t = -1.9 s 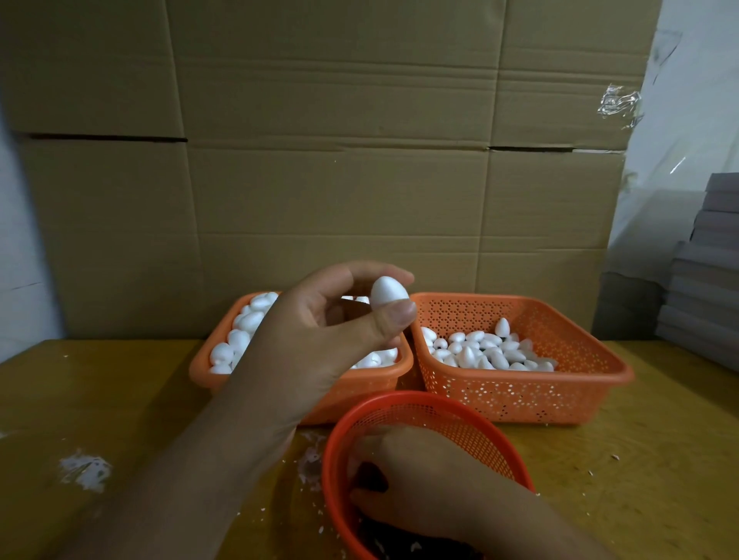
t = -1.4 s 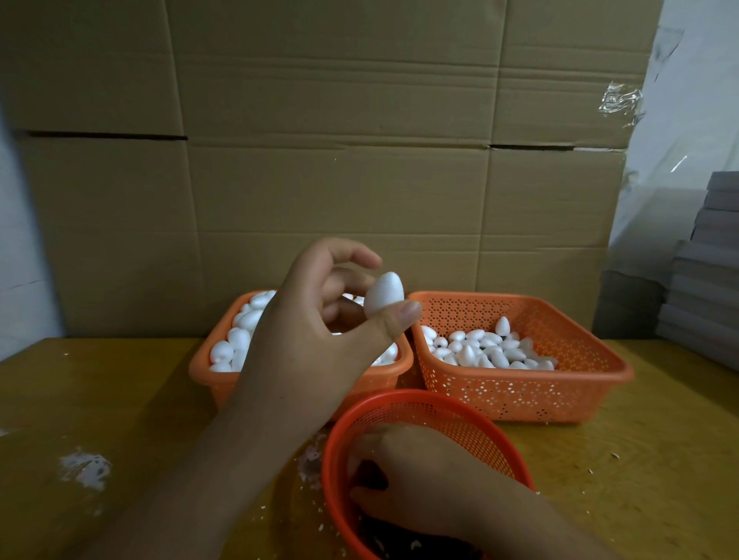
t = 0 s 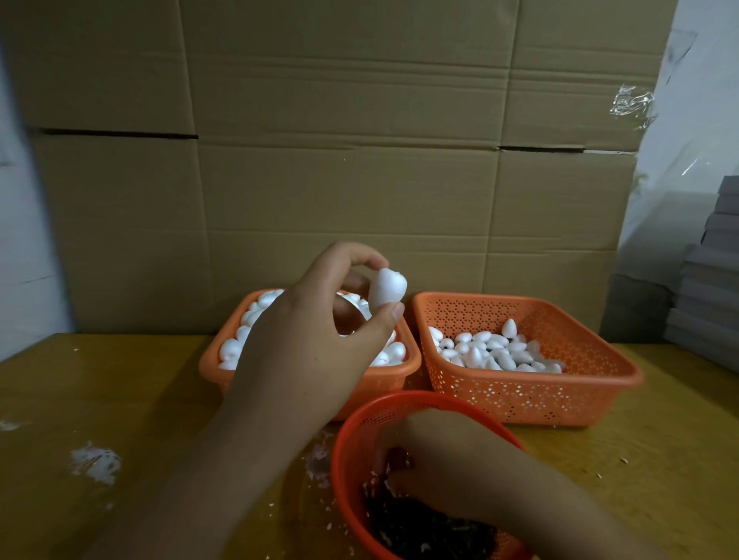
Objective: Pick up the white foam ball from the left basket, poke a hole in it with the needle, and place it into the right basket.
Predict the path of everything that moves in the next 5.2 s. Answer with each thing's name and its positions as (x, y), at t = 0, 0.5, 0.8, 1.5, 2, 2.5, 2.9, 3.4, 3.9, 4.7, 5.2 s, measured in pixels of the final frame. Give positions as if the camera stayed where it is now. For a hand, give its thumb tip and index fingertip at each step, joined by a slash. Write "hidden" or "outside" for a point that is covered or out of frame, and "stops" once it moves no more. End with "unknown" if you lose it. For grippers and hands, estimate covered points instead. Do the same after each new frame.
white foam ball: (387, 289) (394, 304) (384, 305) (397, 312) (395, 316) (431, 293) (428, 318) (409, 314) (401, 296) (395, 305) (430, 285)
thin green needle: hidden (406, 425) (411, 393) (425, 304) (420, 316) (458, 295) (456, 312) (436, 311) hidden hidden (417, 316)
left hand: (401, 303)/(389, 268) (406, 321)/(406, 275) (394, 317)/(399, 282) (408, 319)/(419, 290) (395, 327)/(420, 292) (401, 310)/(402, 259) (437, 337)/(433, 286) (423, 319)/(436, 306) (407, 299)/(420, 282) (416, 306)/(400, 297) (421, 327)/(422, 330)
right hand: (384, 462)/(365, 459) (381, 436)/(370, 435) (425, 326)/(420, 323) (443, 304)/(428, 301) (425, 317)/(417, 322) (462, 285)/(456, 324) (458, 289)/(462, 341) (444, 299)/(434, 313) (432, 313)/(416, 326) (389, 332)/(388, 306) (427, 306)/(412, 290)

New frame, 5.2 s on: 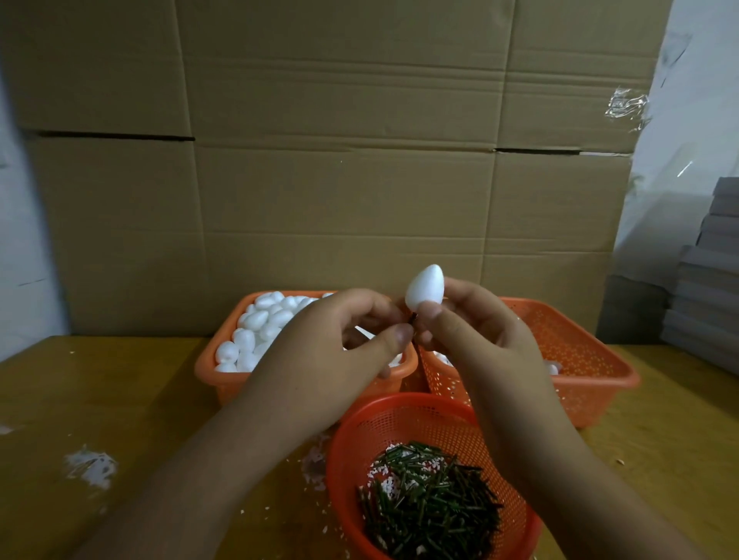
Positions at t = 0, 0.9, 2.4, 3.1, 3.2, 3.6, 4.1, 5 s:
white foam ball: (425, 288) (470, 331) hidden hidden hidden hidden hidden hidden
white foam ball: hidden hidden hidden (341, 341) (332, 320) (378, 291) (368, 267) (410, 242)
left hand: (416, 329)/(417, 332) (339, 356)/(330, 349) (346, 375)/(338, 328) (347, 333)/(352, 336) (345, 310)/(352, 319) (378, 274)/(378, 272) (365, 200)/(394, 270) (403, 251)/(414, 212)
right hand: (422, 308)/(407, 292) (392, 419)/(380, 424) (372, 491)/(361, 473) (372, 485)/(362, 471) (372, 486)/(362, 472) (370, 490)/(362, 473) (369, 492)/(359, 477) (368, 490)/(356, 476)

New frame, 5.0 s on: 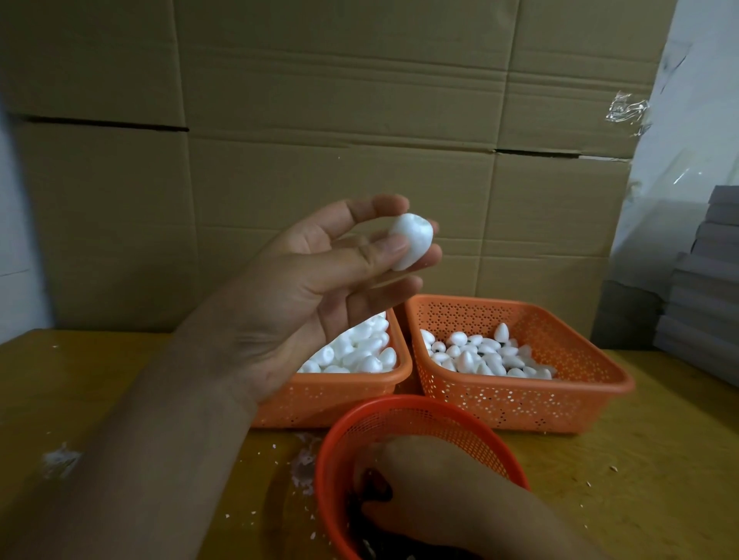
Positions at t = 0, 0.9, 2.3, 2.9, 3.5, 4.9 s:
white foam ball: (410, 240) (411, 235) (388, 210) (422, 229) (413, 251) (397, 254)
left hand: (403, 249)/(415, 209) (399, 239)/(421, 203) (367, 182)/(415, 253) (412, 242)/(420, 221) (399, 256)/(443, 219) (405, 270)/(436, 228)
right hand: (359, 496)/(346, 481) (359, 492)/(346, 477) (360, 492)/(347, 479) (358, 489)/(346, 476) (357, 489)/(347, 478) (396, 360)/(391, 351)

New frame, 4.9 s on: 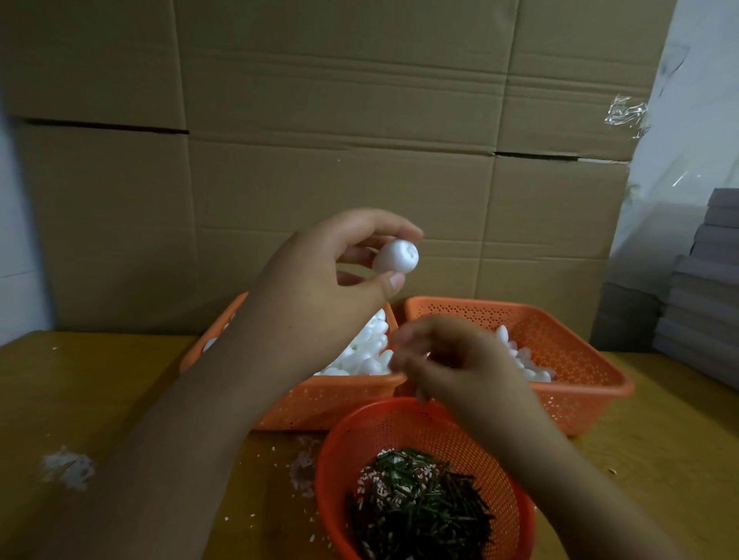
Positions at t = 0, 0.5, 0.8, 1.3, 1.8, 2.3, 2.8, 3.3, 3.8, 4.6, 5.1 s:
white foam ball: (396, 257) (407, 289) (412, 292) (409, 313) (410, 312) (425, 299) (402, 336) (402, 401) (399, 420) (405, 410) (402, 405)
thin green needle: hidden (453, 280) (451, 286) (433, 307) (434, 306) (450, 302) (424, 336) hidden hidden hidden (424, 406)
left hand: (404, 273)/(434, 232) (419, 300)/(427, 268) (425, 302)/(436, 274) (427, 320)/(432, 296) (426, 315)/(431, 299) (415, 318)/(420, 276) (418, 348)/(418, 315) (414, 415)/(418, 385) (409, 435)/(414, 405) (412, 433)/(411, 400) (409, 423)/(410, 401)
right hand: (395, 362)/(390, 353) (485, 278)/(491, 255) (478, 283)/(485, 268) (438, 306)/(445, 296) (438, 306)/(433, 311) (456, 294)/(448, 328) (428, 323)/(430, 365) (418, 387)/(422, 410) (417, 411)/(417, 416) (425, 397)/(424, 418) (425, 406)/(419, 409)

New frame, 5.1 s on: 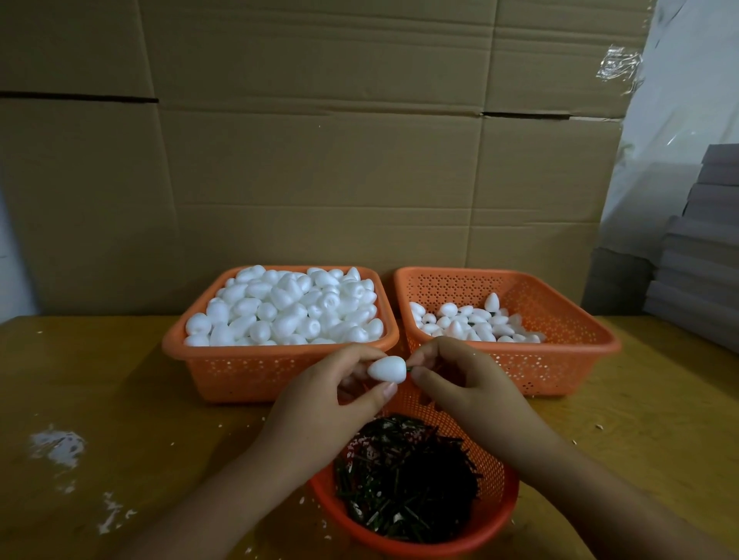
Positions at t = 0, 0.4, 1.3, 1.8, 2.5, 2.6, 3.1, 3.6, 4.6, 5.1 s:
white foam ball: (388, 369) (393, 368) (471, 312) (505, 302) hidden hidden hidden hidden hidden hidden
thin green needle: (410, 369) (435, 351) (490, 311) (524, 304) hidden hidden hidden hidden hidden hidden
left hand: (395, 386)/(395, 365) (396, 391)/(395, 364) (389, 385)/(398, 387) (386, 384)/(398, 390) (366, 362)/(366, 318) (370, 370)/(375, 317) (381, 372)/(382, 316) (364, 340)/(379, 317) (360, 343)/(376, 381) (377, 356)/(377, 345)
right hand: (411, 369)/(404, 372) (415, 356)/(412, 376) (498, 297)/(495, 334) (527, 295)/(522, 316) (373, 450)/(356, 439) (366, 475)/(345, 443) (364, 493)/(338, 448) (368, 487)/(343, 447) (392, 462)/(370, 442) (390, 455)/(375, 443)

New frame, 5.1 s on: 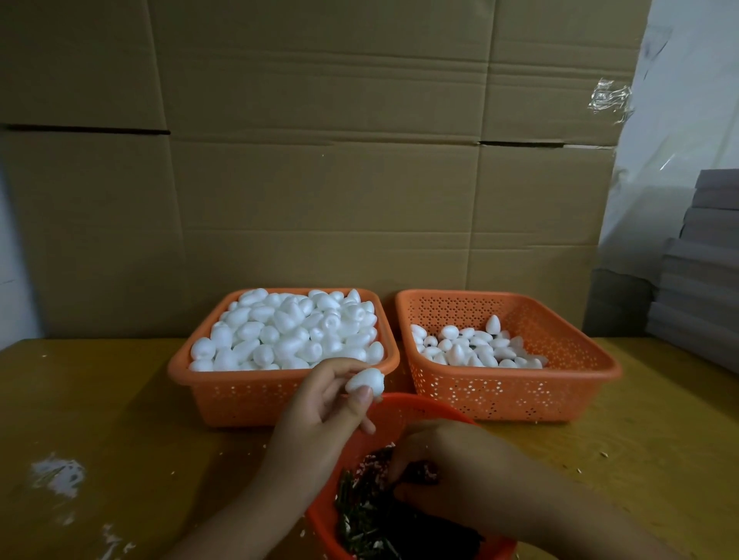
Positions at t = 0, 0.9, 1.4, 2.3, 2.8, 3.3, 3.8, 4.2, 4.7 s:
white foam ball: (366, 382) (379, 392) (370, 401) (374, 394) (386, 451) (380, 458) (367, 398) stops
left hand: (378, 384)/(379, 373) (388, 399)/(383, 383) (355, 377)/(379, 421) (391, 408)/(391, 355) (385, 422)/(399, 397) (386, 453)/(396, 443) (376, 407)/(393, 380) (390, 398)/(392, 381) (381, 406)/(377, 385)

